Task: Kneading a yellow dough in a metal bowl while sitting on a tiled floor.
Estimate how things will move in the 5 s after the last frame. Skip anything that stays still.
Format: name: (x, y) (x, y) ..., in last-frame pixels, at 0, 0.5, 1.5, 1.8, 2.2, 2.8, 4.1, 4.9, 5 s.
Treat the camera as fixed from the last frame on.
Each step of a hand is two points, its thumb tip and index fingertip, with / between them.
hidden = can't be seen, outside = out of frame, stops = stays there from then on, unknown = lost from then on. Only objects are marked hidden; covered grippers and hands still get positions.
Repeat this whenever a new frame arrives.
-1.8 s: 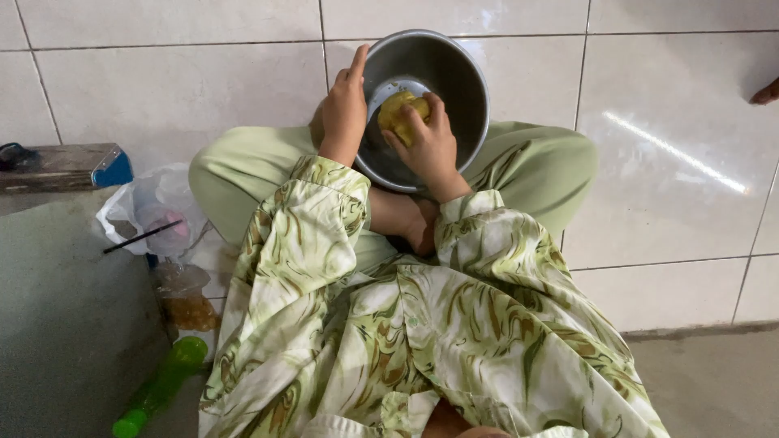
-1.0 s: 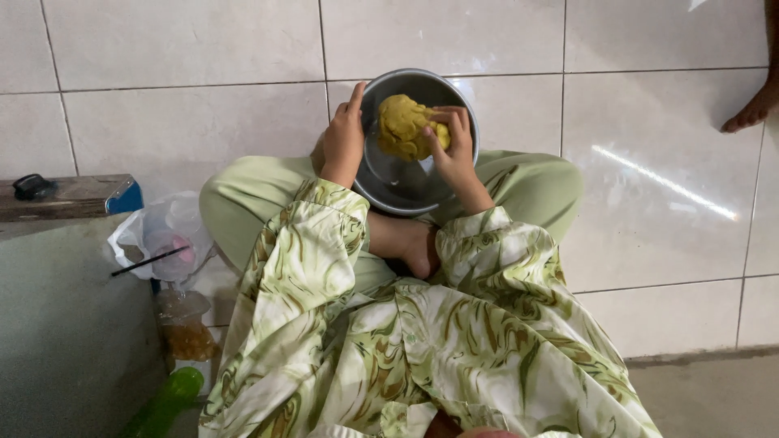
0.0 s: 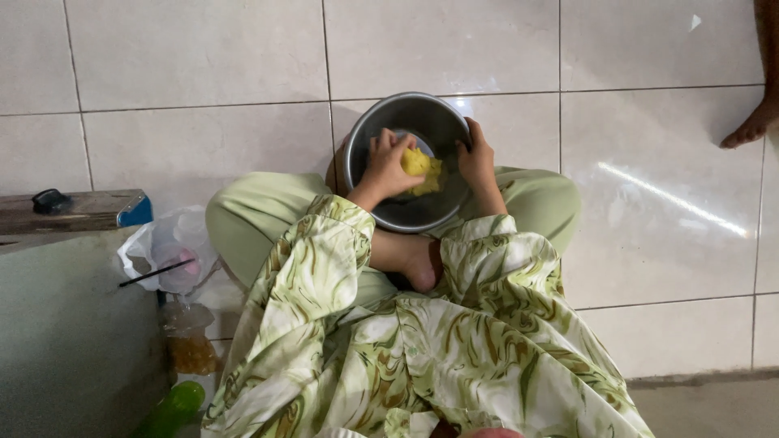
yellow dough: (420, 170) (413, 162) (389, 159) (393, 158) (378, 148) (395, 149) (393, 162) (392, 157) (400, 154)
left hand: (422, 180)/(411, 150) (434, 166)/(418, 142) (419, 160)/(415, 160) (423, 153)/(417, 152) (365, 117)/(362, 93) (371, 116)/(375, 99) (365, 116)/(369, 100) stops
right hand: (458, 142)/(464, 118) (458, 142)/(465, 115) (456, 141)/(461, 114) (459, 143)/(463, 106) (372, 180)/(387, 132) (396, 169)/(410, 149) (382, 165)/(405, 146) (396, 191)/(387, 136) (391, 192)/(372, 144)

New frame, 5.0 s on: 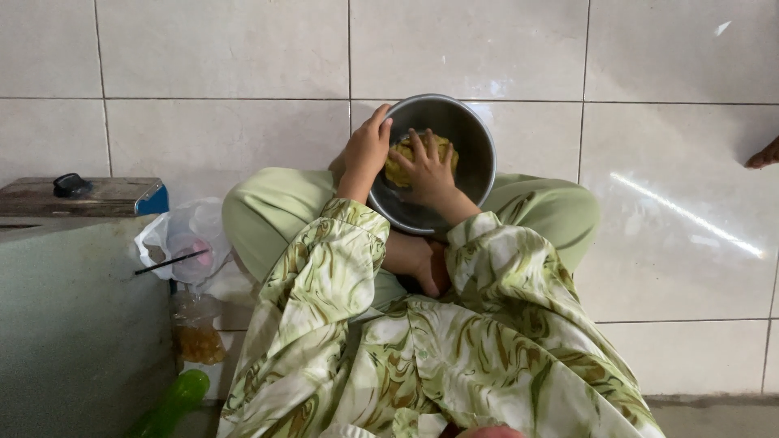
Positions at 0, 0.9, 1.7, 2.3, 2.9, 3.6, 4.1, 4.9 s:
yellow dough: (417, 159) (414, 170) (414, 159) (423, 155) (426, 172) (420, 168) (416, 165) (409, 175)
right hand: (406, 197)/(390, 148) (408, 190)/(418, 162) (437, 148)/(431, 144) (402, 173)/(405, 136) (429, 191)/(434, 149) (428, 139)/(438, 138) (414, 199)/(401, 157) (416, 170)/(426, 153)

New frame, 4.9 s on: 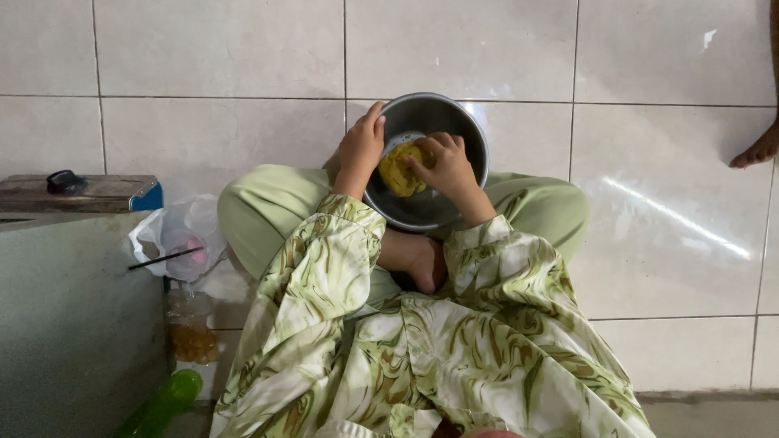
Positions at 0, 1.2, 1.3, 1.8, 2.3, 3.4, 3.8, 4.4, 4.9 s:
yellow dough: (403, 169) (420, 156) (412, 154) (428, 151) (418, 164) (413, 165) (415, 164) (412, 167) (406, 176)
right hand: (410, 164)/(420, 147) (412, 185)/(417, 142) (393, 182)/(404, 149) (420, 137)/(441, 130) (402, 178)/(414, 152) (386, 177)/(405, 156) (428, 134)/(431, 138) (440, 136)/(439, 129) (389, 185)/(406, 152)

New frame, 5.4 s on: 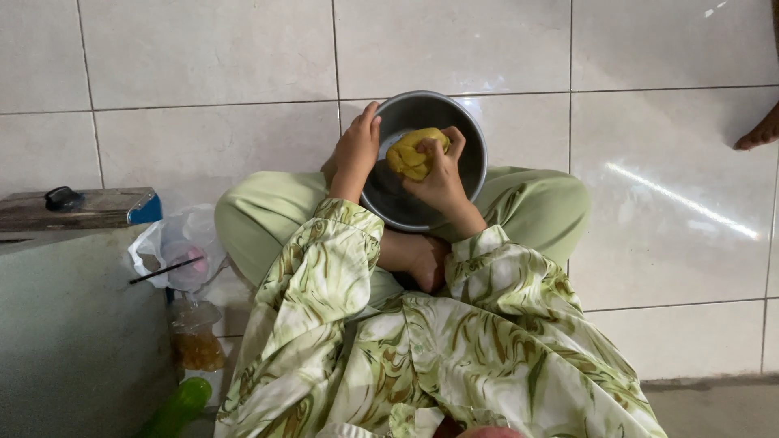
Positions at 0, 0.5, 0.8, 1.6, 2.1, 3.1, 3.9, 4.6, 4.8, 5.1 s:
yellow dough: (415, 153) (398, 172) (400, 170) (416, 161) (413, 168) (405, 165) (411, 165) (406, 162) (416, 144) (412, 172)
right hand: (403, 179)/(423, 148) (395, 194)/(399, 153) (388, 169)/(405, 145) (403, 186)/(420, 146) (403, 158)/(409, 133) (396, 160)/(404, 144) (390, 186)/(417, 153) (402, 156)/(402, 144) (409, 170)/(408, 151) (405, 207)/(398, 156)

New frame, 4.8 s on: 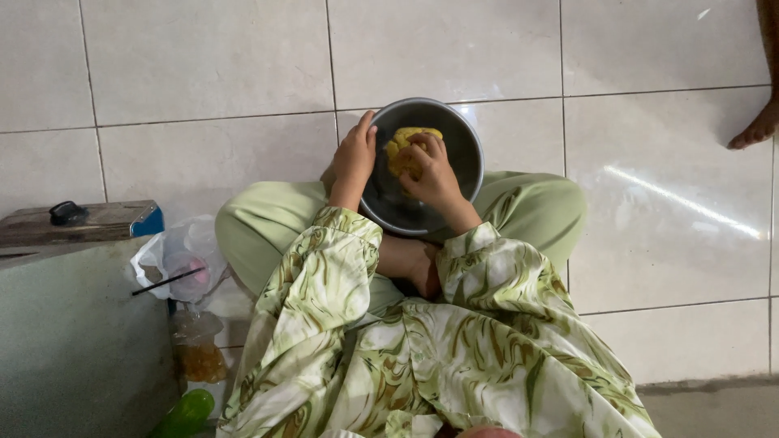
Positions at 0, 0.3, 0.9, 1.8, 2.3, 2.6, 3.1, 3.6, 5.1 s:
yellow dough: (410, 151) (407, 179) (399, 166) (393, 185) (400, 162) (399, 159) (413, 164) (411, 157) (394, 173)
right hand: (404, 177)/(403, 158) (402, 213)/(393, 163) (391, 159)/(398, 134) (382, 177)/(401, 161) (400, 138)/(418, 138) (404, 169)/(414, 157) (386, 186)/(392, 146) (399, 163)/(418, 133) (394, 195)/(403, 157)

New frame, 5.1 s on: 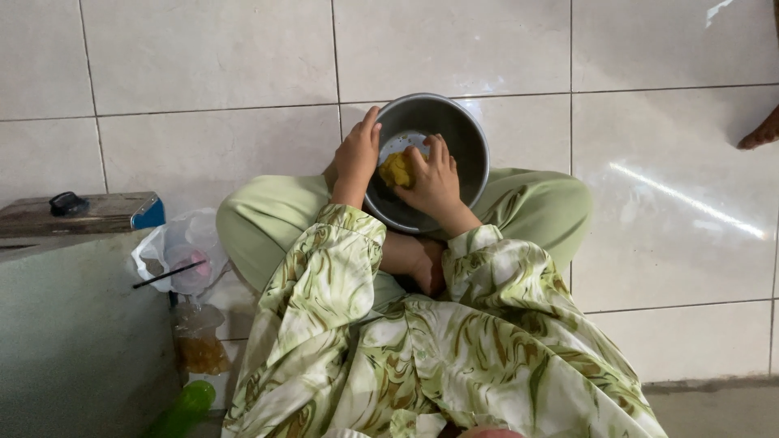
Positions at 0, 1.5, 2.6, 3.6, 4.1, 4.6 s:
yellow dough: (399, 170) (407, 175) (400, 147) (419, 168) (418, 180) (418, 180)
right hand: (399, 192)/(409, 153) (396, 173)/(408, 160) (392, 170)/(394, 135) (414, 164)/(417, 139) (450, 149)/(442, 141) (451, 174)/(442, 164)

